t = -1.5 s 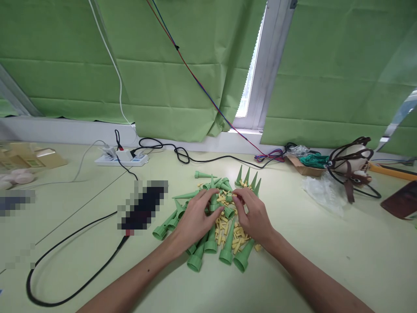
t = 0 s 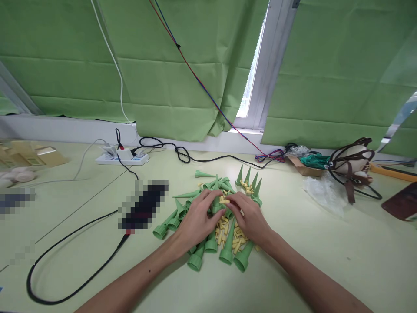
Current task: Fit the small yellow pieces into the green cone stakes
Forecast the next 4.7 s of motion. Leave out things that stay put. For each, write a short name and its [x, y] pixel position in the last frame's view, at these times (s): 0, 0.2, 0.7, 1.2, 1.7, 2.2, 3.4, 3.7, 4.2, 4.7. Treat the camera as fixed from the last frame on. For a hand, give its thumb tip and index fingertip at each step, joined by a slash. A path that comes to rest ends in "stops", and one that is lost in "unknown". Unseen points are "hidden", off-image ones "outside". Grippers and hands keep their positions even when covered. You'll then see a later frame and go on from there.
left hand: [224, 207]/[225, 195] [224, 208]/[226, 195] [222, 200]/[219, 181] [223, 199]/[223, 203] [226, 202]/[226, 204] [227, 204]/[223, 204] [228, 208]/[228, 209] [225, 204]/[224, 205] [222, 204]/[221, 205] [222, 206]/[223, 207]
right hand: [231, 204]/[225, 201] [231, 204]/[225, 202] [230, 203]/[225, 203] [231, 203]/[226, 204] [230, 203]/[225, 203] [229, 203]/[225, 205] [229, 201]/[239, 218] [230, 200]/[230, 209] [228, 206]/[226, 206] [227, 206]/[229, 213]

